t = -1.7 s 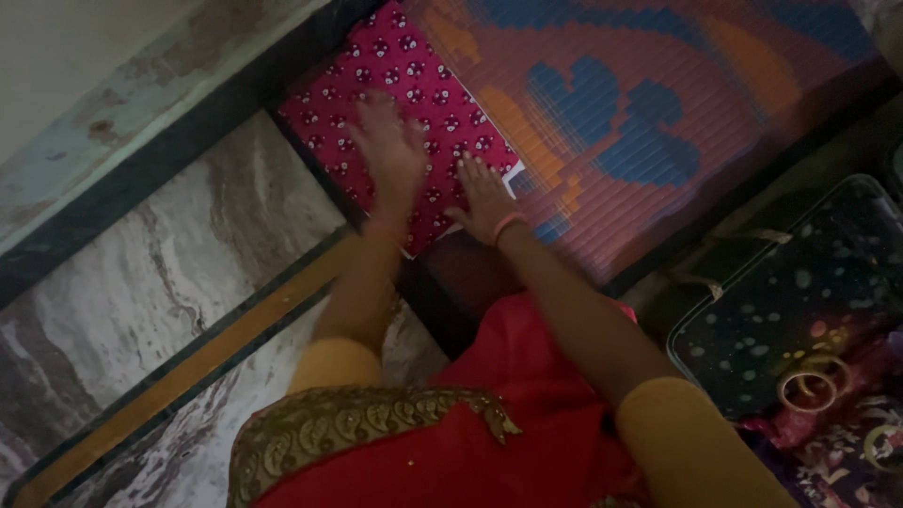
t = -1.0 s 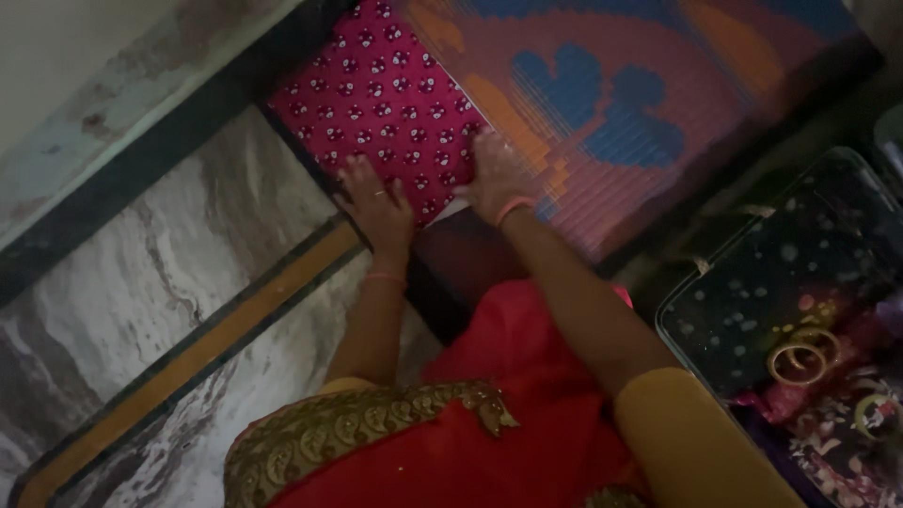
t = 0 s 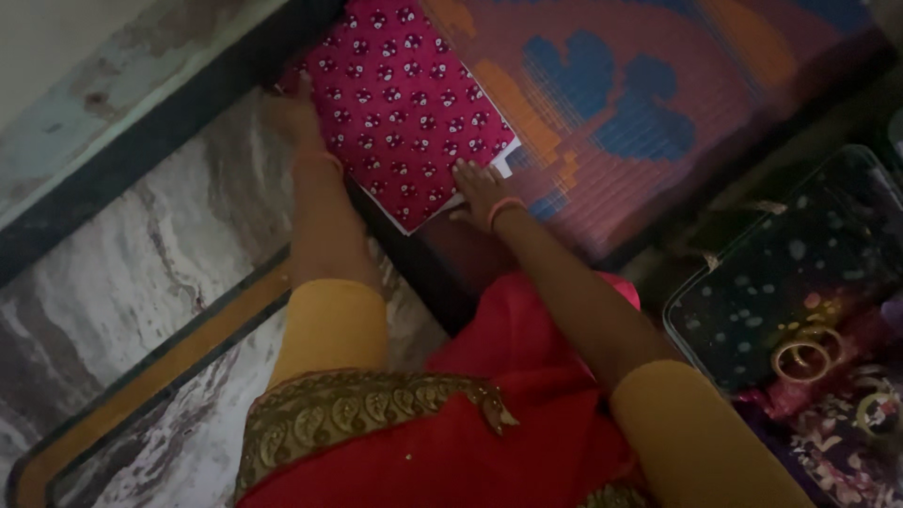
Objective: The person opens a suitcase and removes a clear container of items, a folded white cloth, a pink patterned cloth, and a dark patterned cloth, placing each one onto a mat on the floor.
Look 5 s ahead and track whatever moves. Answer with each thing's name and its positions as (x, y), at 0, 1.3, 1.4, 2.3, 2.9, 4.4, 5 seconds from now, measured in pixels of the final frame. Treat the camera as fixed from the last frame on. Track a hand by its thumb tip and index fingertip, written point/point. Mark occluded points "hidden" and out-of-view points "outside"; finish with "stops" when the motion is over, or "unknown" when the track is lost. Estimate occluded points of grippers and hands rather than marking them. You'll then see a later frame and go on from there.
left hand: (307, 81)/(280, 81) (422, 116)/(391, 87) (383, 124)/(341, 103) (514, 169)/(499, 123) (624, 188)/(621, 135) (716, 264)/(738, 219) (710, 289)/(730, 244)
right hand: (450, 218)/(454, 168) (449, 217)/(453, 167) (448, 216)/(452, 166) (515, 179)/(552, 130) (620, 192)/(675, 166) (710, 264)/(769, 263) (704, 287)/(760, 290)

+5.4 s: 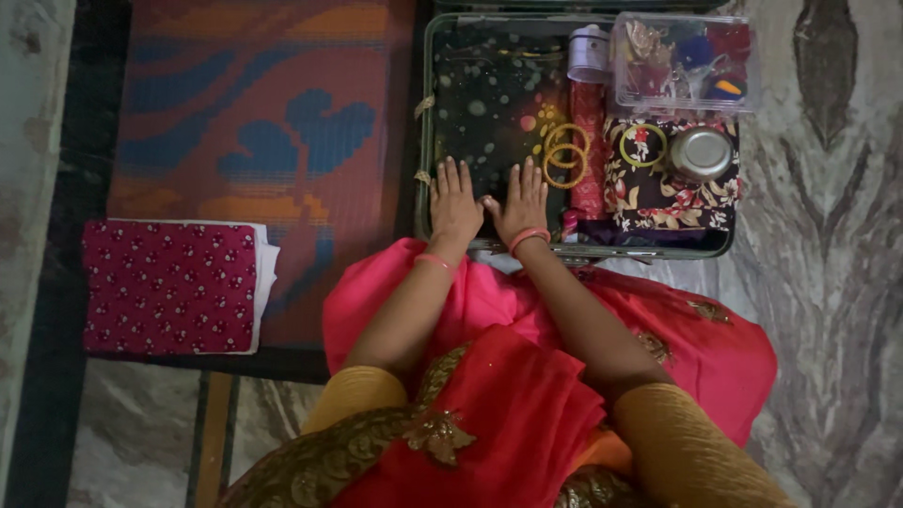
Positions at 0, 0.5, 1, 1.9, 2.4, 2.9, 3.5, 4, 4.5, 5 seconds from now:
left hand: (485, 197)/(458, 159) (480, 199)/(444, 165) (491, 194)/(452, 158) (486, 185)/(451, 160) (494, 181)/(469, 175) (504, 195)/(458, 173) (506, 181)/(477, 163) (510, 184)/(482, 165) (505, 172)/(502, 171) (506, 173)/(505, 176)
right hand: (487, 199)/(519, 164) (495, 208)/(524, 172) (508, 203)/(535, 168) (509, 209)/(533, 163) (499, 221)/(532, 164) (507, 214)/(531, 163) (513, 214)/(523, 164) (520, 209)/(521, 185) (502, 222)/(511, 174) (503, 220)/(521, 163)

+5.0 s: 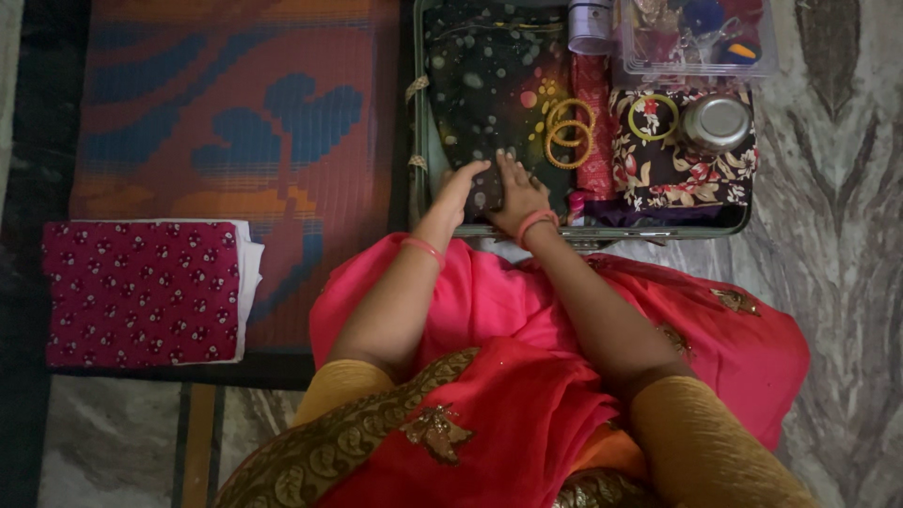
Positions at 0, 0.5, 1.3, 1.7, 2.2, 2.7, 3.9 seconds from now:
golden bangle: (569, 144) (569, 144) (569, 144) (569, 144) (569, 144) (571, 145) (671, 105)
left hand: (484, 164)/(484, 167) (461, 143)/(472, 143) (491, 166)/(498, 157) (490, 160)/(491, 159) (478, 166)/(464, 162) (499, 178)/(446, 145) (520, 207)/(497, 156)
right hand: (484, 213)/(500, 152) (502, 199)/(502, 147) (498, 173)/(500, 132) (484, 192)/(480, 147) (522, 160)/(524, 143) (544, 156)/(554, 149) (654, 119)/(658, 120)

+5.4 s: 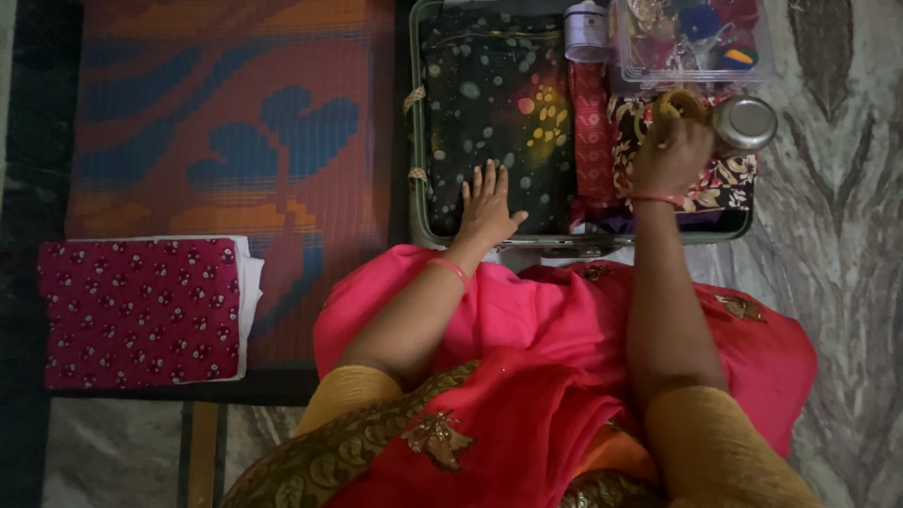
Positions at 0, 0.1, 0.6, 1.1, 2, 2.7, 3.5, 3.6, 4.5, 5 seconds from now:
dark spotted cloth: (497, 116) (497, 116) (497, 116) (497, 116) (497, 116) (504, 112) (488, 125) (488, 132) (487, 147) (479, 150)
right hand: (652, 131)/(659, 121) (614, 142)/(619, 136) (559, 175)/(573, 179) (559, 173)/(570, 169) (563, 153)/(559, 157) (563, 159)/(562, 159) (559, 123)/(545, 130) (556, 104)/(540, 113) (510, 122)/(546, 83) (527, 128)/(528, 121)

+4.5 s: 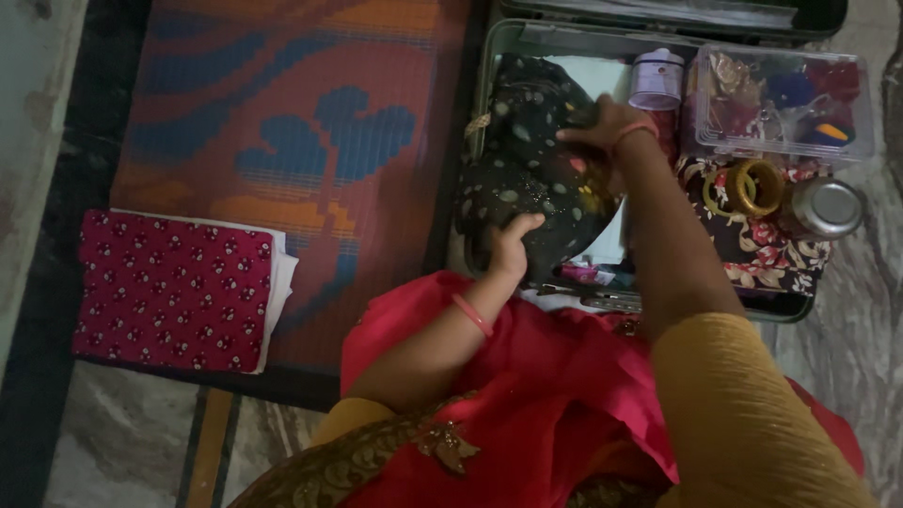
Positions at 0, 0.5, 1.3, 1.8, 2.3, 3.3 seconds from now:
dark spotted cloth: (539, 167) (532, 168) (516, 176) (458, 193) (373, 209) (144, 118)
left hand: (535, 219)/(536, 213) (505, 195)/(510, 186) (413, 155)/(441, 135) (333, 193)/(363, 156) (239, 214)/(272, 182) outside
right hand: (561, 144)/(602, 110) (577, 152)/(578, 145) (610, 148)/(584, 143) (556, 154)/(516, 151) (461, 161)/(431, 169) (245, 94)/(239, 107)

